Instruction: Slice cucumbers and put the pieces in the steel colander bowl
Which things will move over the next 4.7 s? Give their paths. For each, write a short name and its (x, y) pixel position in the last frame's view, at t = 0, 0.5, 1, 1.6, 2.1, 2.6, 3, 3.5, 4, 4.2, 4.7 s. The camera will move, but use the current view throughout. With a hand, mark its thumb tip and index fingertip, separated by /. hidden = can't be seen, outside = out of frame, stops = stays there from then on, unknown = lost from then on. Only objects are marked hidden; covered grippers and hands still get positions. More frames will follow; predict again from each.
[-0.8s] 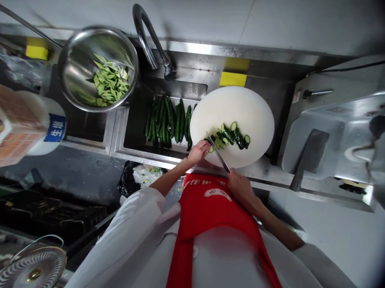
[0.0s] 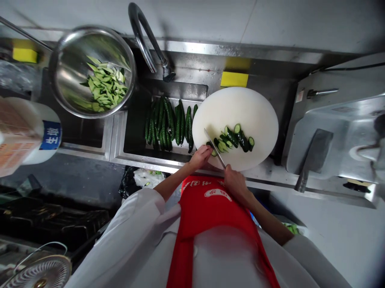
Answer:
steel kitchen cleaver: (216, 150) (213, 147) (214, 148) (212, 145) (211, 146) (211, 145) (210, 143) (213, 157) (223, 152) (226, 150) (221, 148)
short cucumber chunk: (232, 137) (232, 137) (232, 137) (232, 137) (232, 137) (232, 137) (232, 137) (231, 132) (214, 113) (209, 138) (215, 149)
left hand: (211, 153)/(214, 151) (210, 152)/(214, 151) (211, 153)/(214, 151) (209, 152)/(213, 151) (208, 154)/(212, 152) (208, 155)/(213, 152) (209, 155)/(212, 154) (227, 136)/(235, 132) (215, 118)/(210, 115) (214, 137)/(208, 140) (217, 152)/(220, 151)
right hand: (222, 175)/(227, 173) (223, 171)/(225, 170) (222, 169)/(223, 170) (220, 166)/(222, 168) (220, 166)/(222, 167) (220, 168)/(222, 169) (220, 163)/(222, 164) (222, 170)/(224, 170) (234, 173)/(235, 173) stops

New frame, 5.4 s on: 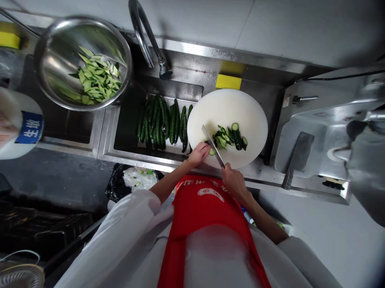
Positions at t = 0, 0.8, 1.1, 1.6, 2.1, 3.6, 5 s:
steel kitchen cleaver: (214, 147) (210, 146) (210, 146) (210, 145) (209, 146) (211, 156) (214, 146)
short cucumber chunk: hidden hidden hidden hidden hidden (233, 131) (210, 147)
left hand: (210, 150)/(213, 149) (209, 151)/(212, 149) (206, 152)/(210, 150) (205, 152)/(211, 150) (205, 153)/(211, 151) (236, 137)/(237, 135) (211, 149)/(213, 147)

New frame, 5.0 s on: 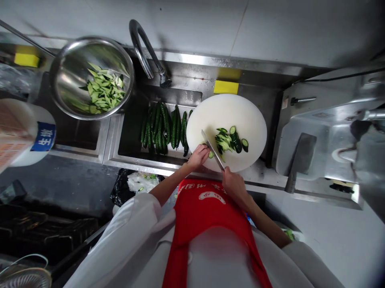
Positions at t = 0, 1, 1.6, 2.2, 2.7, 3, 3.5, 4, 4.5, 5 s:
steel kitchen cleaver: (213, 150) (209, 147) (206, 145) (205, 144) (205, 144) (205, 144) (206, 145) (206, 144) (203, 137) (205, 159)
short cucumber chunk: (236, 141) (236, 141) (236, 141) (236, 141) (236, 141) (236, 141) (236, 141) (236, 141) (236, 141) (234, 133)
left hand: (209, 153)/(211, 152) (207, 155)/(210, 153) (206, 155)/(209, 153) (206, 156)/(210, 153) (204, 156)/(208, 154) (204, 156)/(207, 154) (205, 156)/(209, 153) (204, 156)/(209, 153) (205, 156)/(208, 154) (233, 133)/(239, 132)
right hand: (223, 171)/(224, 172) (219, 168)/(221, 168) (216, 165)/(219, 166) (216, 165)/(218, 165) (214, 164)/(217, 165) (214, 164)/(217, 165) (216, 168)/(219, 169) (216, 165)/(219, 166) (213, 157)/(216, 158) (214, 170)/(214, 168)

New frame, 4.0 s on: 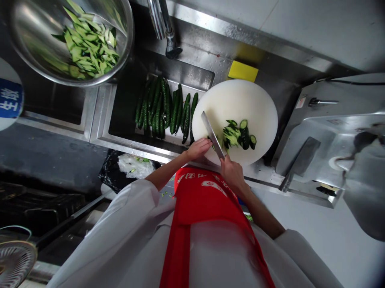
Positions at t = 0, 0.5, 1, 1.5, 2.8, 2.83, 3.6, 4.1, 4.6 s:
steel kitchen cleaver: (213, 136) (212, 129) (210, 152) (219, 144) (215, 134) stops
short cucumber chunk: (245, 134) (245, 134) (244, 128) (233, 108) (212, 141) stops
left hand: (209, 149)/(214, 146) (210, 149)/(213, 147) (244, 128)/(250, 128) (236, 113)/(233, 110) (212, 142)/(216, 141) (212, 142)/(216, 141) (210, 144)/(213, 142) stops
right hand: (222, 160)/(223, 161) (220, 151)/(221, 153) (218, 165)/(218, 163) (228, 163)/(228, 163) (223, 159)/(224, 159) (223, 158)/(223, 159) (220, 156)/(222, 157) stops

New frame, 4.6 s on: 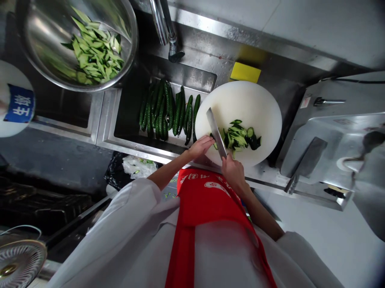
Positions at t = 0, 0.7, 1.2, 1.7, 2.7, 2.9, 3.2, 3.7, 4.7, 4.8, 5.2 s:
steel kitchen cleaver: (217, 134) (215, 134) (214, 132) (217, 127) (216, 147) (217, 147) (216, 148) (227, 138) (217, 139) stops
short cucumber chunk: hidden hidden hidden hidden (249, 133) (245, 131) (247, 123) (206, 118) (218, 149) stops
left hand: (212, 145)/(216, 144) (211, 146)/(216, 144) (209, 147)/(215, 145) (214, 146)/(220, 143) (248, 129)/(246, 131) (242, 127)/(241, 130) (243, 120)/(244, 122) (207, 122)/(201, 121) (219, 153)/(221, 152) stops
right hand: (222, 157)/(224, 158) (222, 157)/(224, 157) (222, 156)/(224, 157) (224, 150)/(225, 151) (226, 165)/(225, 164) (225, 165)/(225, 164) (225, 165)/(224, 164) (232, 161)/(232, 161) (229, 165)/(228, 163) stops

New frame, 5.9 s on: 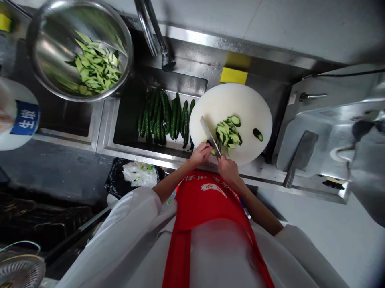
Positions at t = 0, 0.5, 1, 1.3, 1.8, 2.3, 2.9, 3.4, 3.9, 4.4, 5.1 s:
steel kitchen cleaver: (211, 137) (212, 140) (210, 138) (210, 138) (209, 138) (206, 133) (209, 151) (222, 137) (225, 143) (214, 142) (209, 138)
short cucumber chunk: (235, 121) (235, 121) (235, 121) (235, 121) (235, 121) (235, 121) (239, 118) (198, 117) (195, 141) (210, 145) (208, 145)
left hand: (211, 151)/(215, 149) (212, 151)/(215, 150) (209, 151)/(213, 150) (209, 152)/(213, 150) (208, 152)/(212, 151) (208, 152)/(212, 151) (241, 123)/(241, 122) (205, 119)/(197, 111) (203, 140)/(198, 136) (209, 146)/(210, 146) (210, 146)/(212, 145)
right hand: (221, 160)/(222, 161) (220, 161)/(222, 161) (220, 162)/(222, 162) (219, 161)/(221, 161) (218, 159)/(219, 159) (216, 155)/(218, 155) (218, 165)/(219, 164) (233, 159)/(234, 160) (237, 162)/(238, 163) (224, 163)/(224, 163) (219, 161)/(220, 162)

